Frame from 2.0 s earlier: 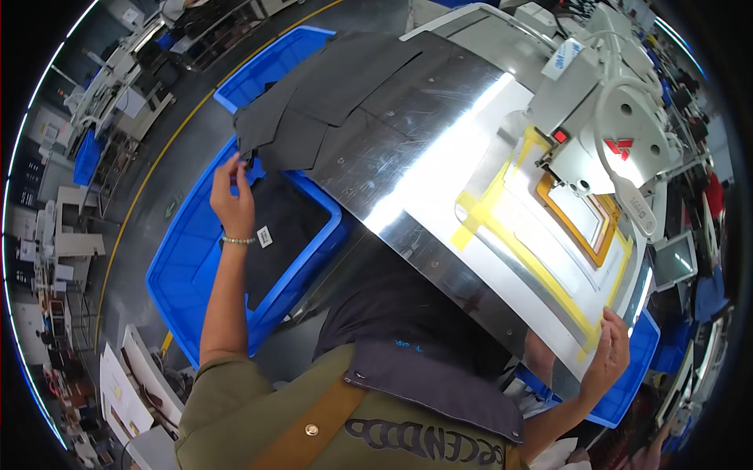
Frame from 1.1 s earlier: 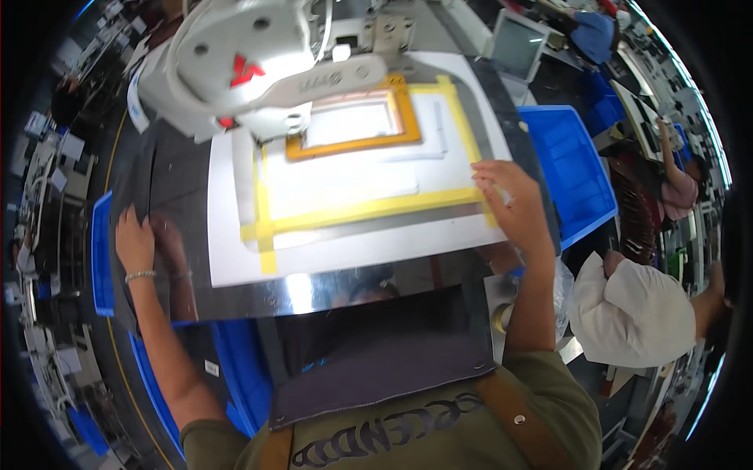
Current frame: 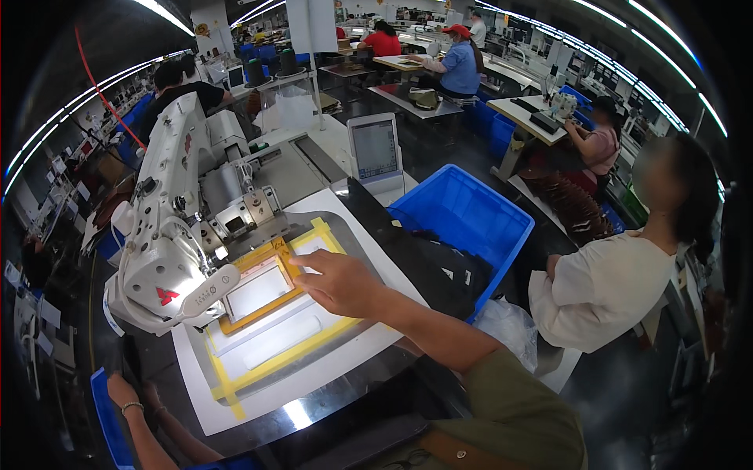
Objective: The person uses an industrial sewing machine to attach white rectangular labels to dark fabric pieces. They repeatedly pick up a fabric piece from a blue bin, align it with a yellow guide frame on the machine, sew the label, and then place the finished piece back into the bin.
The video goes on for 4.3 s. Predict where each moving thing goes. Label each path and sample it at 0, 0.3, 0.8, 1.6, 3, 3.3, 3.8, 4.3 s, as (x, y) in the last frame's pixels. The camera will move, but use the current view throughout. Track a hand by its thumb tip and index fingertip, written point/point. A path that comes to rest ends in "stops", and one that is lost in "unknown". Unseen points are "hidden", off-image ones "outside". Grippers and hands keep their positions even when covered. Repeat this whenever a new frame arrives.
large dark fabric panel: (127, 370) (113, 382) (169, 381) (172, 379) (251, 298) stops
left hand: (117, 374)/(118, 375) (98, 376)/(96, 371) (170, 371)/(170, 368) (182, 434)/(177, 422) (209, 369)/(211, 347) (230, 375)/(224, 347) stops
right hand: (307, 285)/(299, 272) (305, 298)/(299, 290) (296, 328)/(286, 325) (222, 362)/(219, 361) (342, 307)/(330, 284) (331, 319)/(328, 285) (328, 288)/(321, 280) (341, 291)/(331, 285)

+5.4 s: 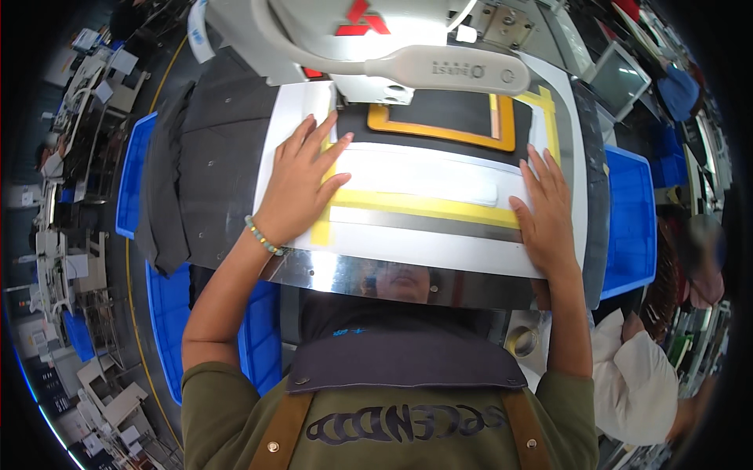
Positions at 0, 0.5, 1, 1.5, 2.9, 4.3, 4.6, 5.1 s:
left hand: (342, 176)/(349, 138) (332, 174)/(344, 133) (341, 176)/(347, 137) (341, 170)/(341, 135) (333, 173)/(337, 136) (300, 138)/(310, 112) (309, 114)/(325, 94) (298, 113)/(307, 99)
right hand: (510, 198)/(524, 163) (532, 153)/(531, 123) (537, 155)/(538, 125) (530, 189)/(526, 165) (518, 174)/(529, 136) (517, 234)/(520, 210) (501, 260)/(508, 240) (495, 260)/(500, 242)

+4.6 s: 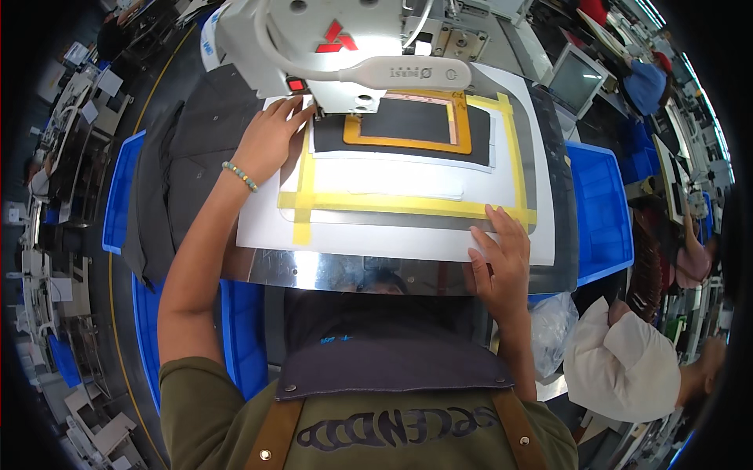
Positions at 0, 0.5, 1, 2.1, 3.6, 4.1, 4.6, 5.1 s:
left hand: (289, 131)/(303, 112) (279, 130)/(287, 118) (244, 99)/(248, 81) (287, 127)/(311, 99) (286, 130)/(301, 116) (274, 115)/(288, 103) (291, 132)/(311, 104) (307, 148)/(328, 136)
right hand: (473, 251)/(477, 232) (467, 251)/(470, 234) (466, 250)/(470, 232) (479, 246)/(479, 225) (485, 163)/(482, 136) (514, 172)/(512, 147) (489, 236)/(491, 213) (485, 239)/(491, 215)

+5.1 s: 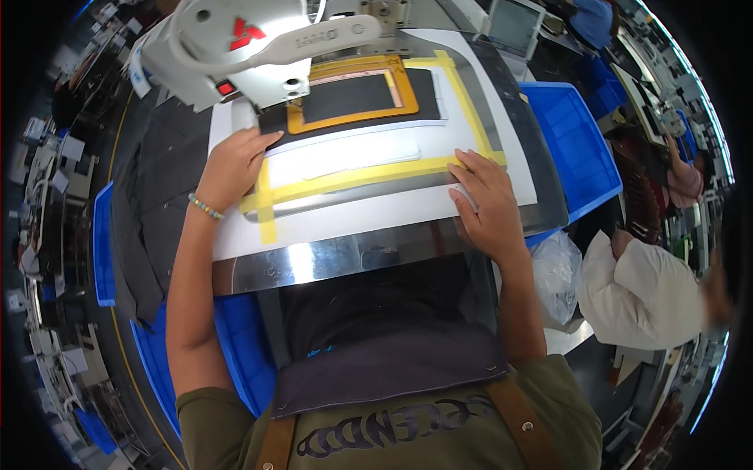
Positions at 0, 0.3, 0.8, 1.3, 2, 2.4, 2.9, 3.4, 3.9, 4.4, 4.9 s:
small dark fabric piece with white label: hidden hidden hidden hidden hidden (550, 192) (545, 183) (595, 148) (431, 185) (403, 209) (395, 166)
left hand: (260, 152)/(277, 136) (256, 172)/(270, 150) (276, 170)/(284, 149) (277, 172)/(284, 154) outside/(522, 419) (601, 444)/(624, 423) (444, 330)/(460, 311) (411, 265)/(427, 246) (384, 179)/(406, 172) (363, 185)/(392, 173) (322, 193)/(344, 176)
right hand: (455, 193)/(455, 168) (447, 197)/(447, 170) (430, 160)/(426, 122) (430, 161)/(428, 128) (557, 134)/(558, 118) (552, 184)/(554, 174) (541, 173)/(543, 160) (599, 142)/(596, 143) (481, 157)/(470, 152) (413, 205)/(412, 192) (407, 163)/(410, 156)

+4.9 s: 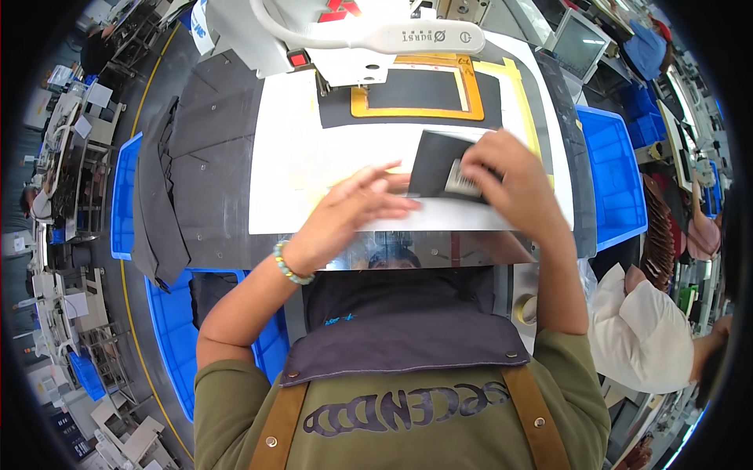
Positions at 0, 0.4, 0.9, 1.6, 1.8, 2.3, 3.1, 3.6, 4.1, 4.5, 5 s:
small dark fabric piece with white label: (459, 172) (418, 81) (397, 90) (408, 89) (410, 90) (409, 90) (410, 91) (410, 83) (410, 81) (406, 93) (405, 117)
left hand: (384, 183)/(404, 169) (312, 99)/(316, 84) (333, 99)/(333, 88) (345, 98)/(352, 89) (351, 95)/(356, 88) (317, 89)/(318, 77) (334, 85)/(339, 75) (333, 90)/(334, 77) (327, 87)/(328, 75) (326, 81)/(334, 70) (317, 87)/(320, 76)
right hand: (471, 172)/(475, 166) (420, 72)/(410, 69) (405, 79)/(399, 81) (392, 101)/(367, 101) (398, 112)/(369, 108) (395, 110)/(372, 108) (392, 111)/(373, 108) (393, 107)/(375, 106) (393, 99)/(376, 100) (394, 94)/(375, 86) (392, 118)/(376, 110)

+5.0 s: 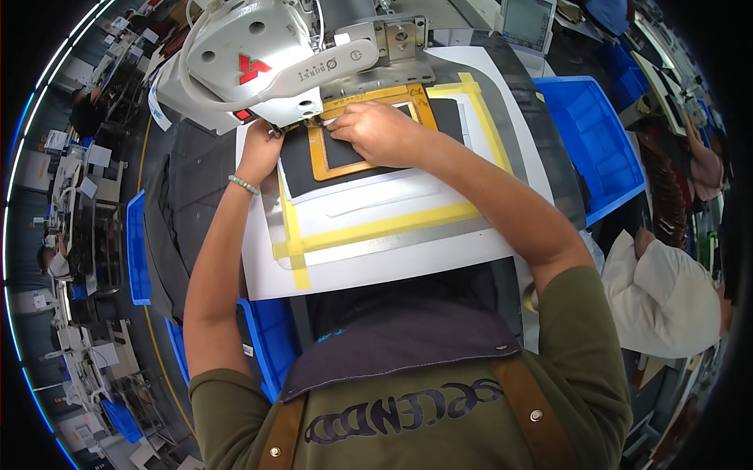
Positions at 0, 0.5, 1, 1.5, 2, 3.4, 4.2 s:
small dark fabric piece with white label: (367, 136) (371, 139) (370, 140) (371, 139) (371, 141) (355, 147) (355, 147)
left hand: (284, 127)/(286, 116) (347, 169)/(353, 151) (396, 167)/(402, 138) (394, 168)/(397, 138) (379, 181)/(381, 149) unknown
right hand: (353, 141)/(337, 136) (434, 142)/(417, 130) (418, 135)/(407, 122) (419, 137)/(406, 122) (420, 138)/(408, 122) (399, 147)/(394, 140) (443, 150)/(430, 145)

